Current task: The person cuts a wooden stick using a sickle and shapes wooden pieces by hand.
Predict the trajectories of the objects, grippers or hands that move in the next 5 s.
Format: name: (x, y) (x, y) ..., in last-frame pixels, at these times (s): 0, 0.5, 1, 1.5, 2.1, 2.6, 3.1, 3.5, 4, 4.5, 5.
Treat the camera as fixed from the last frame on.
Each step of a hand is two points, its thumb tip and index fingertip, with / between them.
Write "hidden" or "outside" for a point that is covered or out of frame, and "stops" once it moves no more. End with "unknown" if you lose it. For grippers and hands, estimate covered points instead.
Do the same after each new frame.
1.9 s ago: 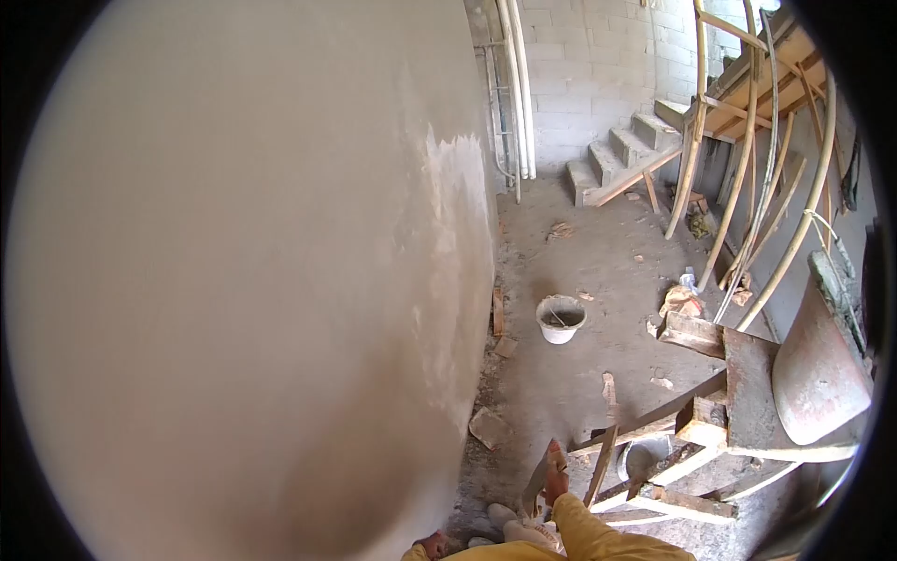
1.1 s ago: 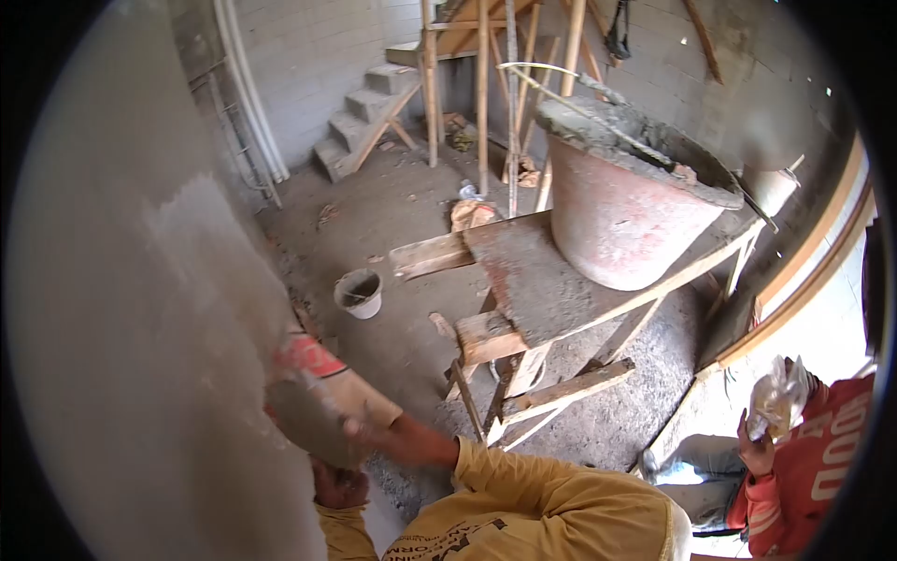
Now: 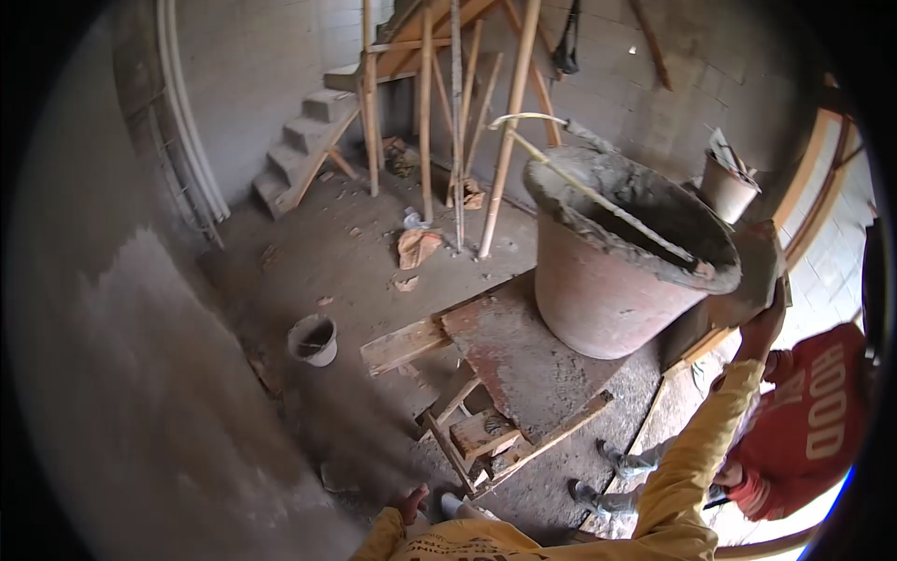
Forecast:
mortar-smeared cement bag paper: (750, 278) hidden hidden hidden hidden (593, 199) stops
left hand: (423, 486)/(427, 494) (408, 480)/(411, 489) (402, 452)/(399, 461) (425, 439)/(429, 442) (416, 441)/(417, 444) (370, 376)/(372, 376) (378, 351)/(380, 351) (398, 361)/(398, 359) (406, 378)/(408, 377) (400, 399)/(409, 396) (385, 392)/(391, 387)
right hand: (777, 281)/(765, 264) (720, 294)/(711, 286) (457, 502)/(449, 499) (432, 484)/(431, 485) (417, 446)/(412, 446) (358, 395)/(364, 393) (375, 361)/(372, 363) (385, 370)/(391, 369) (392, 394)/(394, 395) (408, 460)/(409, 465) (384, 388)/(386, 392)

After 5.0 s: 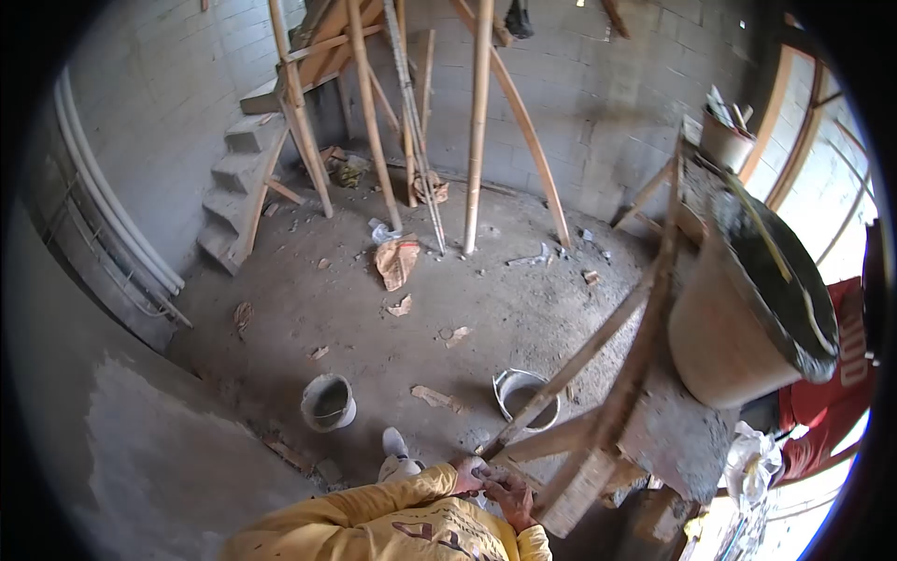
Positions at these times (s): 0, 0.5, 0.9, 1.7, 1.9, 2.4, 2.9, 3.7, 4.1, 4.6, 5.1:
left hand: (491, 487)/(488, 474) (382, 396)/(384, 401) (321, 320)/(318, 325) (312, 220)/(314, 221) (301, 208)/(306, 212) (259, 198)/(267, 203) (231, 211)/(234, 216) (217, 201)/(214, 206) (213, 207)/(211, 209) (169, 220)/(169, 225) (140, 242)/(139, 243)
right hand: (488, 483)/(488, 483) (380, 381)/(385, 381) (318, 308)/(316, 304) (310, 208)/(307, 207) (300, 199)/(300, 198) (259, 197)/(260, 195) (229, 204)/(230, 207) (207, 190)/(208, 191) (205, 195)/(204, 196) (165, 218)/(168, 219) (137, 239)/(138, 243)

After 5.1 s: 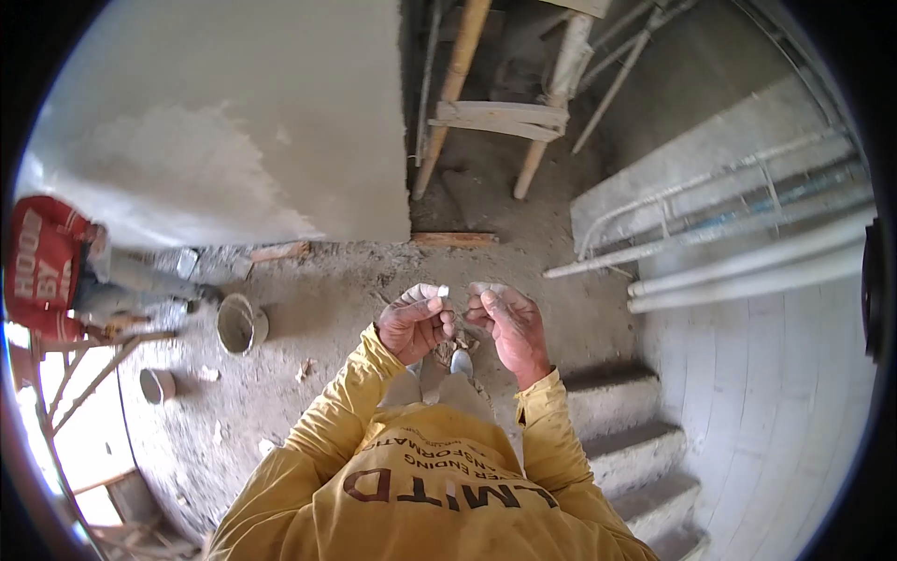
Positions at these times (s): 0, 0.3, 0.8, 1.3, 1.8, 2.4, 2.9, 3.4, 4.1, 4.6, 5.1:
small pale sliver: (443, 292) (458, 300) (459, 315) (375, 358) (257, 409) (171, 358) (149, 350) (156, 368) hidden hidden hidden
left hand: (435, 304)/(441, 298) (451, 308)/(460, 305) (453, 326)/(450, 318) (379, 363)/(368, 369) (256, 418)/(253, 421) (172, 363)/(167, 358) (148, 357)/(151, 351) (152, 374)/(157, 367) (156, 443)/(159, 441) (164, 496)/(169, 491) (146, 500)/(151, 497)
right hand: (488, 297)/(476, 293) (505, 294)/(494, 290) (468, 314)/(458, 313) (382, 343)/(374, 343) (256, 375)/(256, 389) (165, 347)/(171, 359) (145, 341)/(151, 347) (151, 359)/(156, 367) (159, 445)/(160, 442) (164, 490)/(169, 486) (141, 498)/(147, 497)

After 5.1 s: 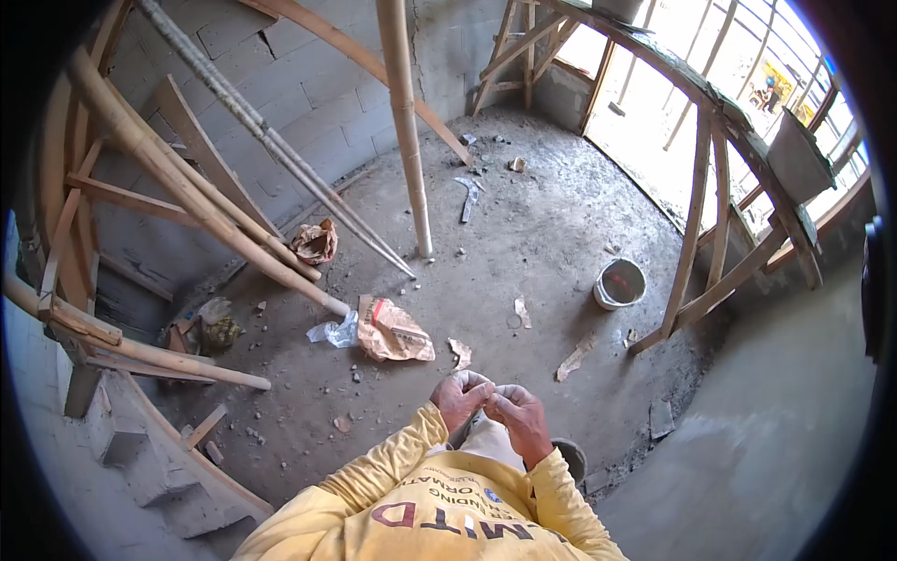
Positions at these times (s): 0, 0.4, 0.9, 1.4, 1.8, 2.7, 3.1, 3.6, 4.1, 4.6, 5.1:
small pale sliver: hidden hidden hidden hidden hidden hidden hidden hidden hidden (470, 269) (453, 284)
left hand: (490, 386)/(488, 388) (524, 310)/(519, 317) (516, 195)/(514, 201) (482, 138)/(480, 143) (490, 104)/(485, 109) (457, 121)/(456, 126) (442, 131)/(443, 137) (445, 209)/(450, 212) (489, 242)/(492, 246) (473, 270)/(471, 268) (456, 284)/(453, 283)
right hand: (498, 392)/(490, 396) (528, 316)/(526, 321) (520, 198)/(521, 203) (486, 137)/(490, 146) (491, 100)/(492, 107) (460, 115)/(464, 122) (444, 129)/(447, 135) (463, 182)/(461, 185) (491, 206)/(491, 203) (458, 223)/(460, 216) (484, 200)/(488, 200)

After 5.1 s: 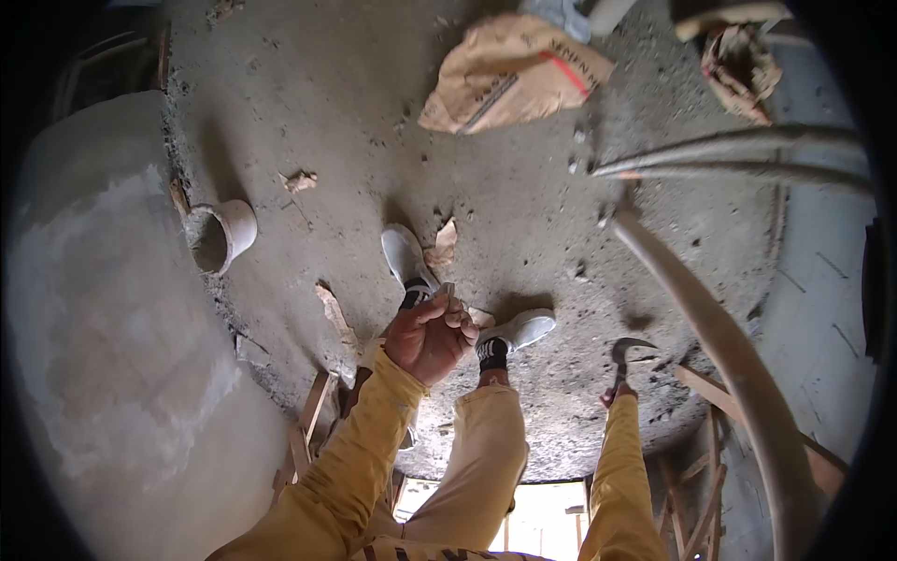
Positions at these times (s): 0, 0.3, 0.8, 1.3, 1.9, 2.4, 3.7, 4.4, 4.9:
curved metal sickle: (622, 359) (530, 327) hidden hidden hidden hidden outside hidden hidden
small pale sliver: (448, 292) (97, 229) hidden hidden hidden hidden hidden hidden hidden
left hand: (440, 302)/(448, 295) (102, 272)/(93, 254) unknown
right hand: (616, 379)/(610, 384) (581, 410)/(564, 402) unknown

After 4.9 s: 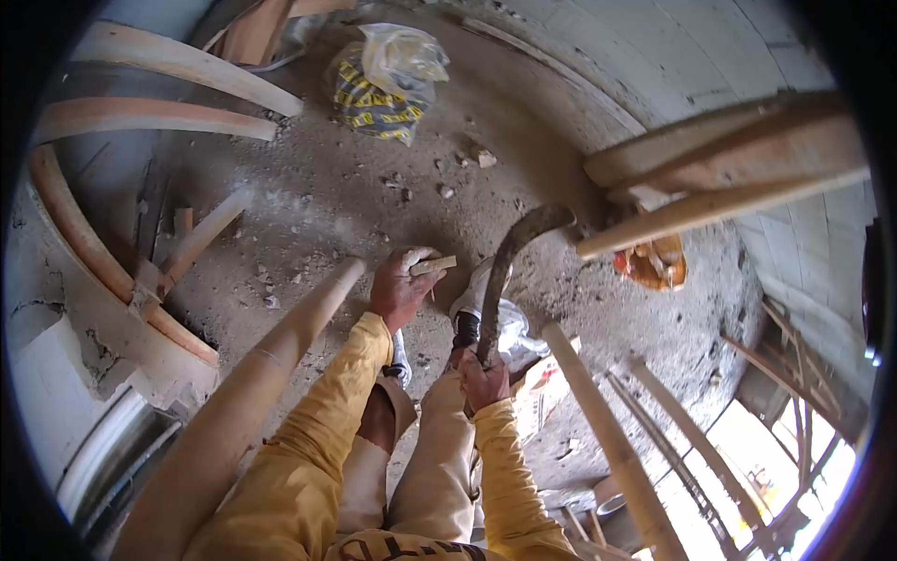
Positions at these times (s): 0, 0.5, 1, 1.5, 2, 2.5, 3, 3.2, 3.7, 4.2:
curved metal sickle: (499, 273) (491, 291) (468, 328) (460, 348) (492, 358) (484, 372) (476, 342) (484, 367) (487, 357) (492, 323)
short flat wooden plank: (432, 266) (452, 314) (445, 348) (440, 358) (461, 354) (461, 364) (457, 358) (461, 384) (465, 370) (474, 362)
left hand: (439, 274)/(432, 257) (449, 311)/(451, 299) (445, 348)/(449, 329) (438, 357)/(441, 341) (458, 357)/(461, 336) (461, 361)/(458, 340) (454, 358)/(452, 339) (461, 382)/(460, 363) (460, 363)/(459, 345) (462, 361)/(463, 339)
right hand: (468, 355)/(467, 361) (452, 376)/(454, 374) (442, 392)/(452, 380) (441, 400)/(450, 389) (453, 405)/(454, 408) (459, 405)/(460, 411) (450, 385)/(453, 386) (462, 409)/(465, 407) (459, 396)/(461, 398) (455, 377)/(458, 378)

